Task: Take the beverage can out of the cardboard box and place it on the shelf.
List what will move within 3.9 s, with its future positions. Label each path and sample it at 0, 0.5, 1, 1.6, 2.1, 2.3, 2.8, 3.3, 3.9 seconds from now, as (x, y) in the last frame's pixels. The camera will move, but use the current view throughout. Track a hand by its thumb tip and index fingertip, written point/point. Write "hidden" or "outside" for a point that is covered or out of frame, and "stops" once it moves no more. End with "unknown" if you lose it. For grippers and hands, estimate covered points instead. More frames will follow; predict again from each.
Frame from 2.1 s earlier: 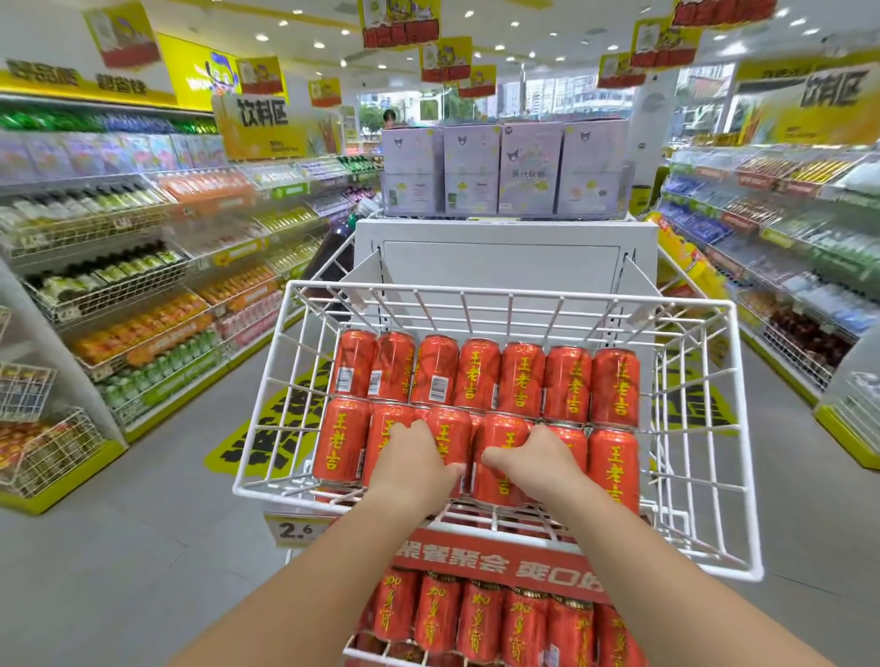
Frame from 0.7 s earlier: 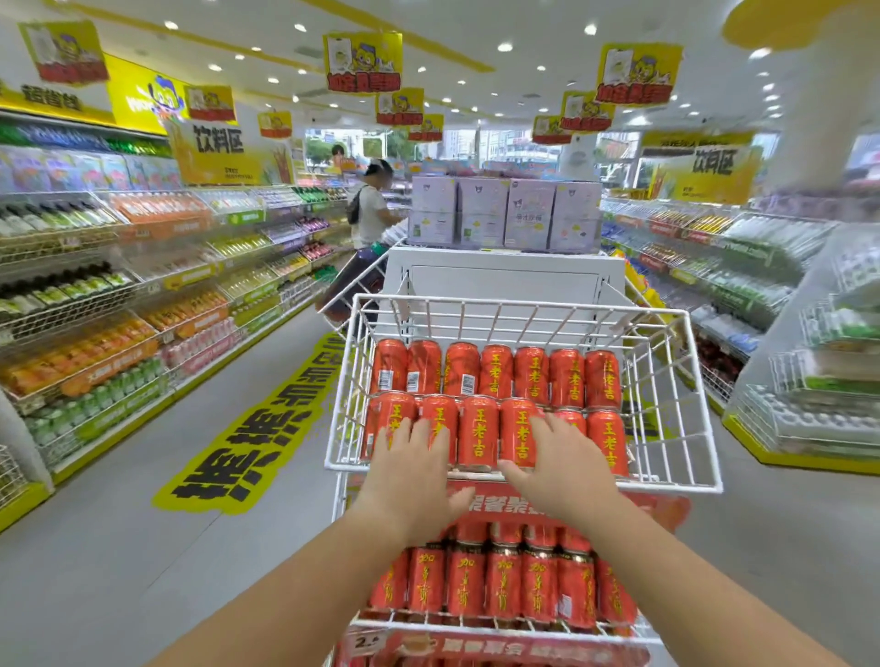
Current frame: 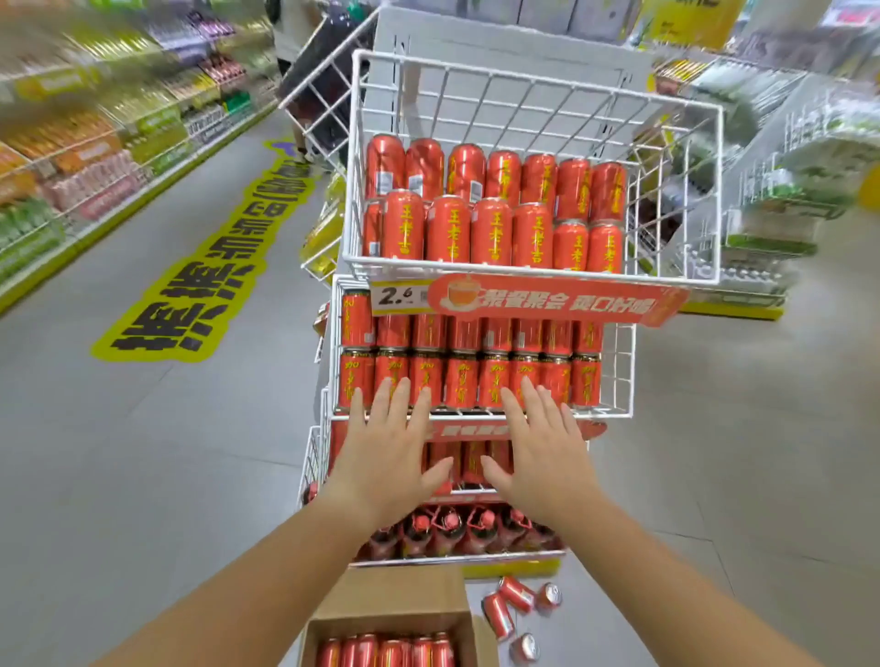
red herbal tea can: hidden outside outside outside outside outside (383, 653) (405, 519) (521, 286)
red herbal tea can: hidden outside outside outside outside outside (433, 648) (500, 535) (611, 313)
left hand: (452, 455)/(421, 390) (392, 627)/(364, 581) outside outside outside outside outside/(381, 655) (416, 544)/(406, 512) (546, 312)/(502, 280)
right hand: (480, 455)/(508, 396) (438, 622)/(455, 561) outside outside outside outside (420, 661)/(435, 638) (476, 544)/(503, 516) (579, 314)/(610, 297)

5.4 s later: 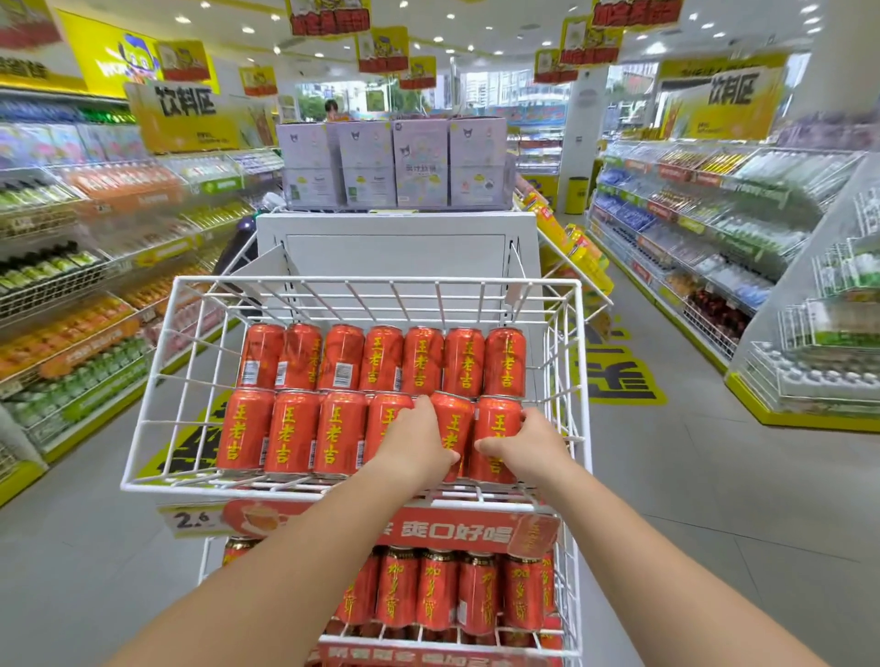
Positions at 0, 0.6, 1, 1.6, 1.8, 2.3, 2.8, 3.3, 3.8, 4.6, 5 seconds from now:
left hand: (462, 454)/(423, 403) (456, 445)/(417, 389) (451, 442)/(413, 384) (382, 496)/(365, 403) (297, 558)/(290, 450) outside outside outside outside outside outside
right hand: (474, 443)/(501, 421) (469, 453)/(486, 422) (473, 453)/(488, 420) (420, 477)/(469, 404) (351, 527)/(407, 445) outside outside outside outside outside outside

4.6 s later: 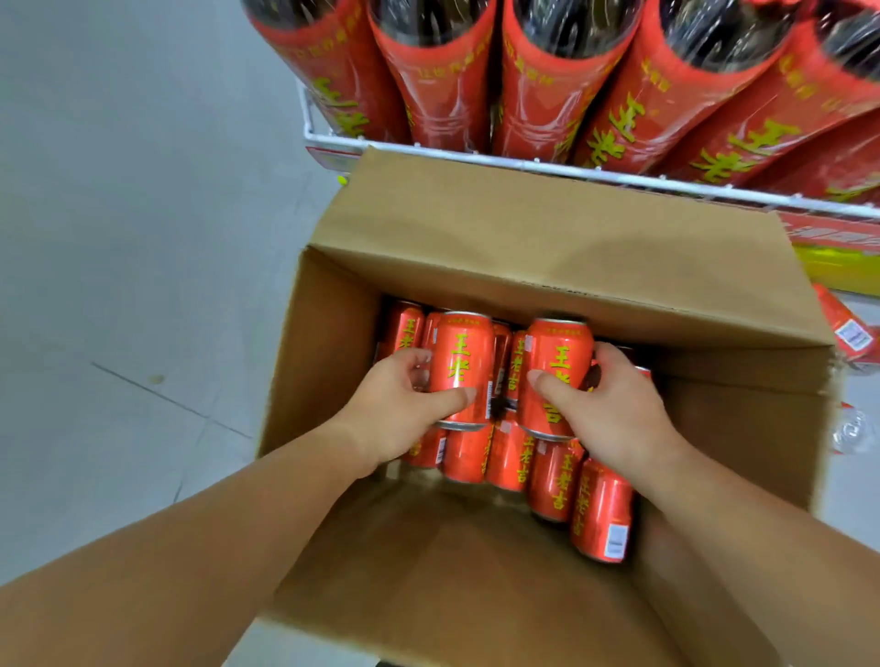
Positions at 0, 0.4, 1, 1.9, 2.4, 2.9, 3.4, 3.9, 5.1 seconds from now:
left hand: (474, 398)/(448, 360) (529, 465)/(396, 293) unknown
right hand: (532, 369)/(560, 352) (670, 427)/(758, 350) unknown

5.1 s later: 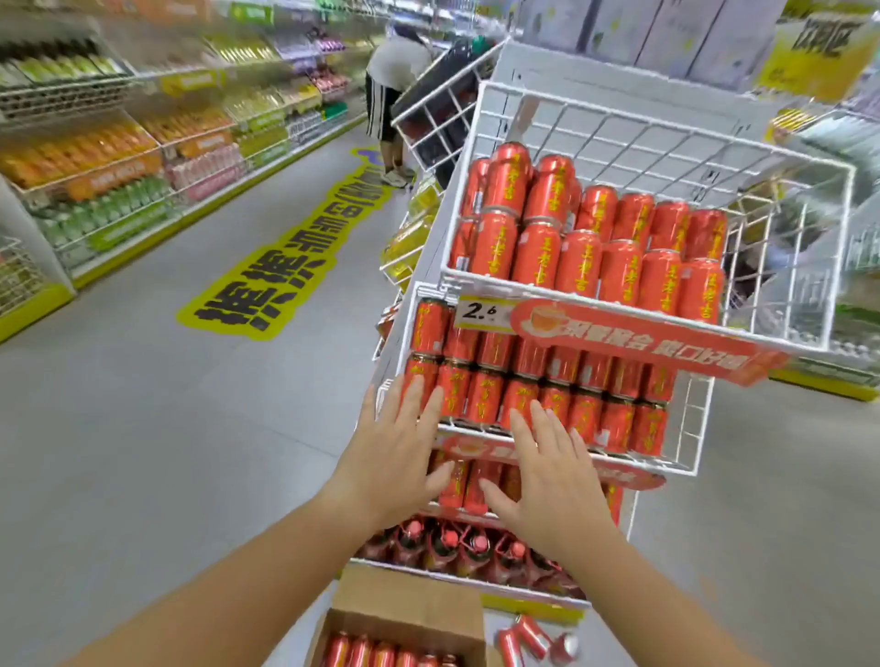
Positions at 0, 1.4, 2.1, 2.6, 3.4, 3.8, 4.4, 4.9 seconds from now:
red herbal tea can: hidden outside outside outside outside outside (403, 633) (457, 585)
red herbal tea can: hidden outside outside outside outside outside (469, 636) (532, 570)
left hand: (450, 465)/(428, 399) outside outside outside/(423, 664) outside outside/(387, 665) (408, 639)/(409, 618) (452, 579)/(459, 573)
right hand: (481, 480)/(514, 417) outside outside outside outside outside (461, 637)/(456, 619) (518, 569)/(516, 547)

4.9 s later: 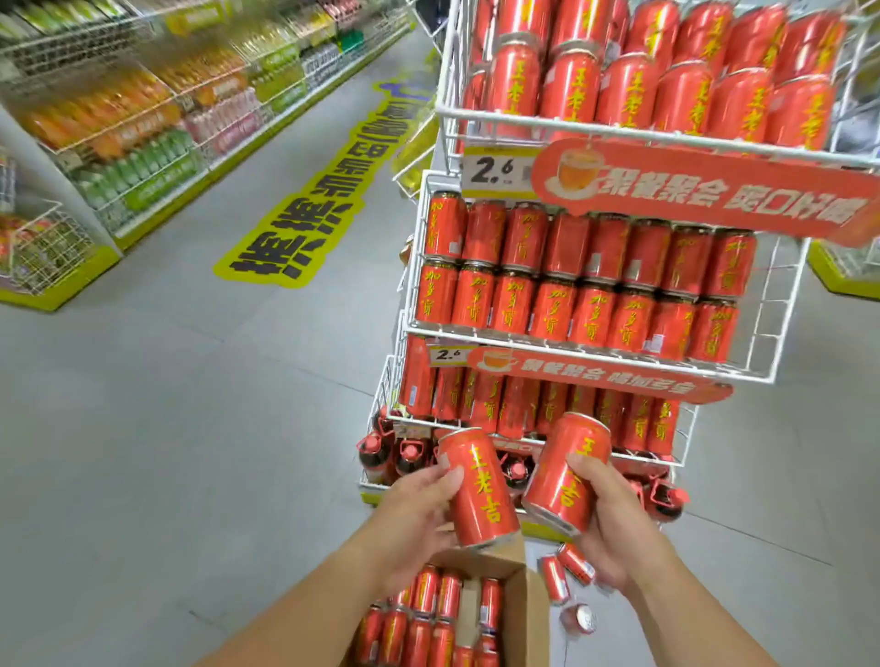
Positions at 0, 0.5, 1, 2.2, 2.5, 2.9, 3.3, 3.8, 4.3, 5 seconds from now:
red herbal tea can: (477, 487) (565, 313) outside outside (645, 16) (651, 10) (646, 9) (646, 9) (646, 9) hidden
red herbal tea can: (567, 472) (701, 351) outside (697, 28) (700, 22) (694, 27) (705, 13) (705, 13) (705, 13) hidden
left hand: (470, 479)/(481, 476) (619, 286)/(608, 284) outside outside outside outside outside (666, 36)/outside (502, 235)/(474, 150) (433, 508)/(414, 454)
right hand: (548, 469)/(548, 451) (694, 329)/(666, 313) outside (698, 2)/(710, 0) outside outside/(708, 9) (710, 12)/(731, 3) (722, 14)/outside (569, 232)/(627, 157) (484, 527)/(507, 476)

